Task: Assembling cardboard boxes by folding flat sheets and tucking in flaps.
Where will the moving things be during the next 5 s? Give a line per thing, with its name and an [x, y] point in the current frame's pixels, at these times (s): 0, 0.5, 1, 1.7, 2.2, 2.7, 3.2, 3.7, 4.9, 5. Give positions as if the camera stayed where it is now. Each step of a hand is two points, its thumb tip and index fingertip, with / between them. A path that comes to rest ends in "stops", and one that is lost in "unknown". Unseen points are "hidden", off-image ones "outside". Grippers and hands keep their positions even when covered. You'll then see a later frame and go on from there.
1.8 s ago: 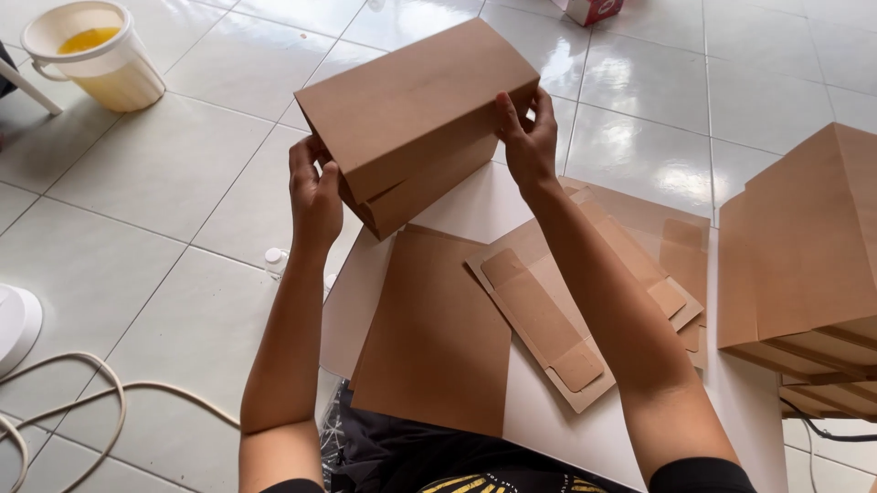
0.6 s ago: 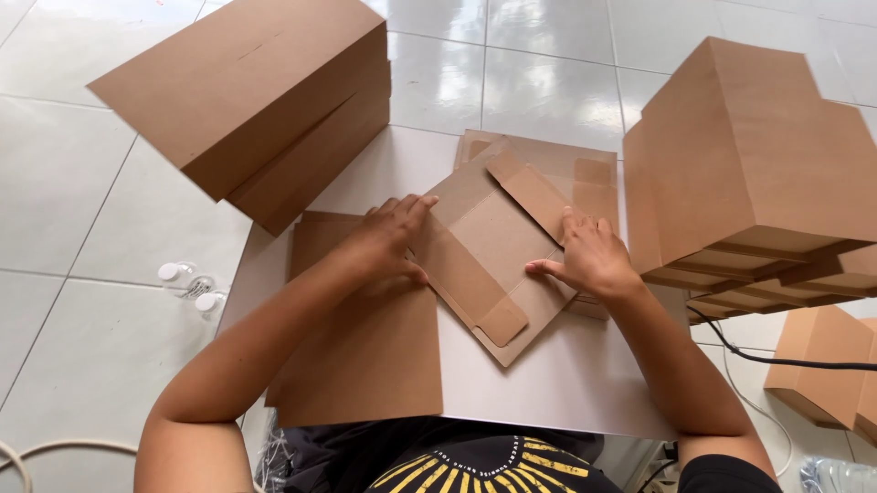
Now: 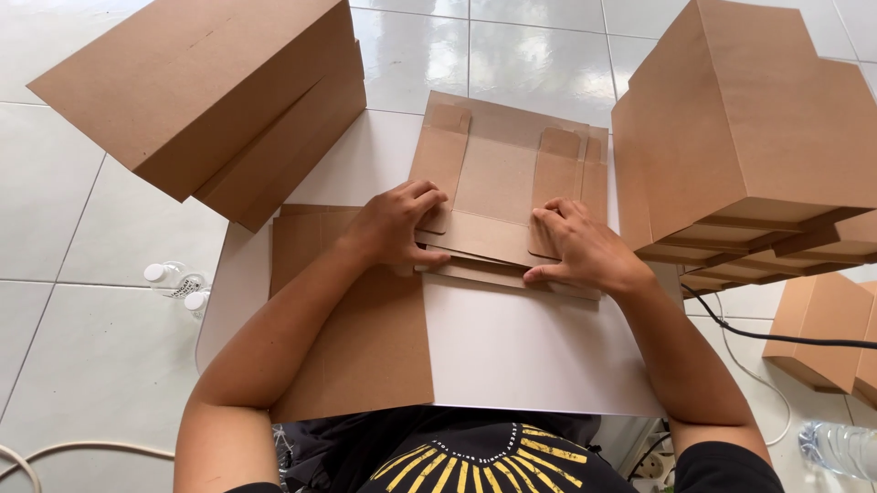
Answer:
brown cardboard box blank with flaps: [500, 185] [493, 186] [491, 186] [495, 184] [495, 187] [496, 186] [495, 187] [500, 184] [490, 173] [480, 173]
left hand: [449, 260]/[446, 203] [426, 255]/[429, 214] [416, 257]/[431, 210] [443, 214]/[426, 168] [456, 241]/[479, 228] [460, 235]/[472, 228] [414, 240]/[437, 192] [408, 212]/[405, 142] [445, 214]/[450, 214] [449, 216]/[452, 219]
right hand: [525, 281]/[536, 214] [547, 277]/[545, 217] [548, 278]/[539, 224] [552, 227]/[554, 202] [469, 284]/[473, 218] [485, 276]/[525, 208] [516, 250]/[535, 195] [571, 194]/[560, 204] [565, 214]/[610, 181] [512, 244]/[523, 219]

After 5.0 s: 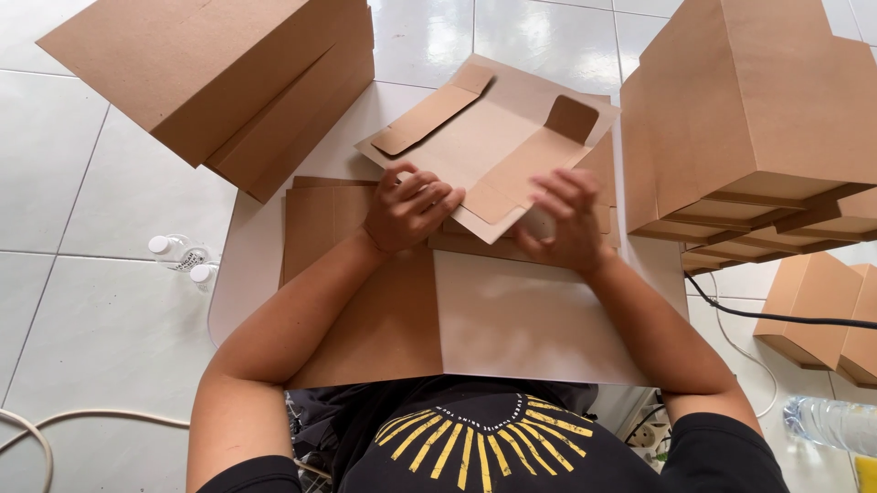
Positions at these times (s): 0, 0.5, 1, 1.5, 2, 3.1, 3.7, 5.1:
brown cardboard box blank with flaps: [488, 145] [483, 118] [489, 141] [492, 150] [494, 150] [494, 150] [491, 171] [493, 188]
left hand: [455, 189]/[458, 192] [420, 165]/[388, 113] [430, 165]/[409, 125] [447, 186]/[462, 185] [474, 198]/[462, 161] [391, 155]/[426, 162] [448, 239]/[438, 152] [393, 183]/[401, 113]
right hand: [516, 220]/[529, 194] [523, 194]/[531, 194] [529, 180]/[569, 144] [517, 210]/[487, 197] [477, 247]/[489, 191] [526, 213]/[557, 210] [532, 251]/[539, 202] [598, 176]/[591, 131]

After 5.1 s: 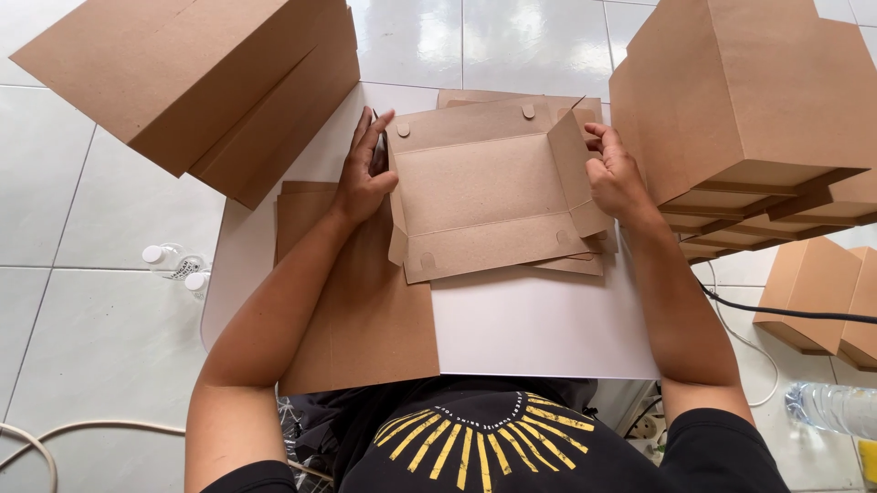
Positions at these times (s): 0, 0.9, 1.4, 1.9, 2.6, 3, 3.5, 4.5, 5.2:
brown cardboard box blank with flaps: [488, 185] [490, 186] [491, 187] [491, 184] [487, 177] [487, 173] [489, 172] [487, 173] [472, 165]
left hand: [387, 182]/[393, 112] [392, 167]/[412, 162] [420, 168]/[421, 159] [414, 246]/[431, 218] [435, 211]/[421, 209] [440, 197]/[434, 145] [412, 145]/[405, 110] [469, 183]/[463, 151] [543, 202]/[552, 199]
right hand: [593, 169]/[584, 124] [576, 138]/[557, 105] [566, 127]/[542, 117] [603, 153]/[551, 122] [555, 202]/[575, 195] [566, 177]/[585, 99] [554, 114]/[542, 100] [572, 202]/[598, 163] [558, 242]/[567, 230]

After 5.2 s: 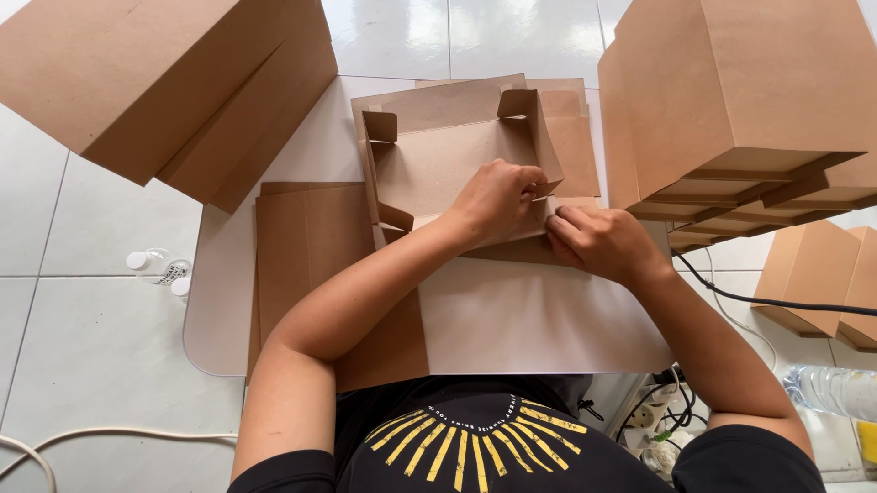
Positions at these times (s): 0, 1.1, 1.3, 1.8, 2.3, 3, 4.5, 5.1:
left hand: [529, 196]/[538, 193] [512, 190]/[525, 196] [517, 187]/[531, 194] [522, 193]/[535, 193] [519, 192]/[531, 182] [519, 194]/[533, 183] [516, 188]/[528, 182] [521, 183]/[528, 184]
right hand: [545, 236]/[555, 224] [526, 235]/[538, 209] [538, 212]/[542, 204] [535, 209]/[540, 202] [539, 205]/[538, 201] [542, 205]/[538, 200] [546, 196]/[536, 190] [547, 197]/[541, 193]

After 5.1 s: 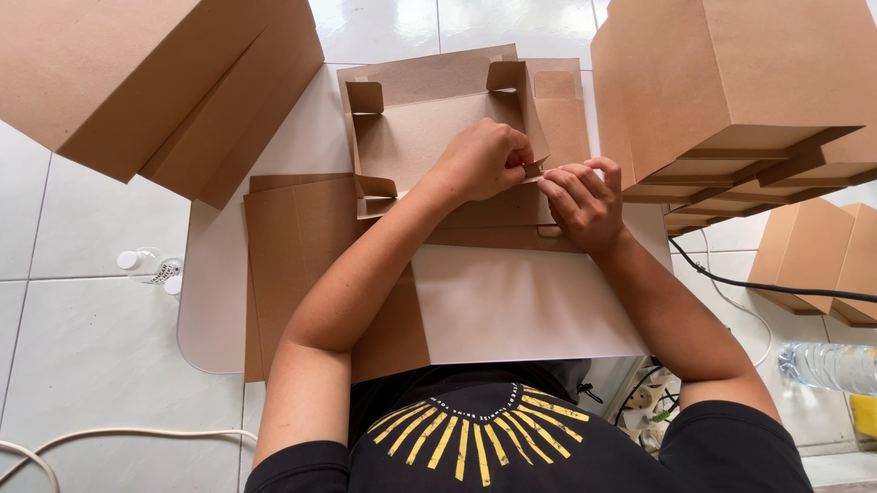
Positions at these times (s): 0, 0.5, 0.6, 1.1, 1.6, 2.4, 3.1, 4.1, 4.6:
brown cardboard box blank with flaps: [440, 134] [440, 134] [440, 134] [437, 132] [460, 124] [420, 119] [418, 113] stops
left hand: [517, 169]/[525, 169] [517, 170]/[527, 173] [517, 171]/[525, 173] [533, 186]/[525, 173] [460, 134]/[429, 139] [413, 196]/[409, 182] [422, 194]/[423, 180] [418, 194]/[423, 183] [420, 195]/[429, 186]
right hand: [544, 182]/[538, 178] [543, 178]/[538, 172] [544, 173]/[537, 170] [535, 165]/[529, 164] [555, 164]/[538, 159] [429, 212]/[433, 211] [437, 199]/[435, 199] [435, 200]/[428, 192] [440, 198]/[433, 191]

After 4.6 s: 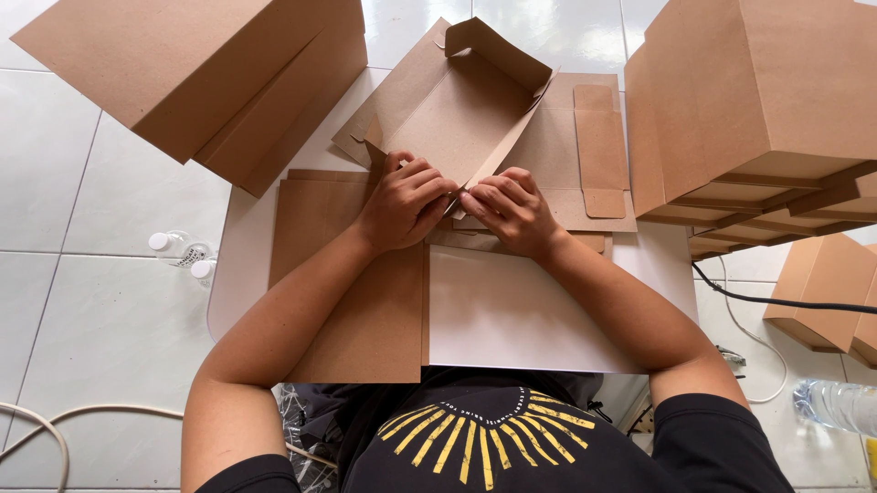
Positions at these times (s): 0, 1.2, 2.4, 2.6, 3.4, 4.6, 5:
brown cardboard box blank with flaps: [449, 116] [450, 125] [490, 135] [498, 123] [516, 130] [451, 147] [468, 133]
left hand: [448, 198]/[458, 191] [461, 213]/[462, 202] [437, 197]/[427, 149] [413, 166]/[396, 118] [445, 221]/[444, 167] [453, 199]/[456, 191] [434, 193]/[404, 170]
right hand: [467, 203]/[461, 196] [472, 194]/[463, 194] [493, 210]/[476, 203] [510, 190]/[495, 193] [512, 197]/[506, 192] [517, 222]/[516, 197] [553, 180]/[548, 179]

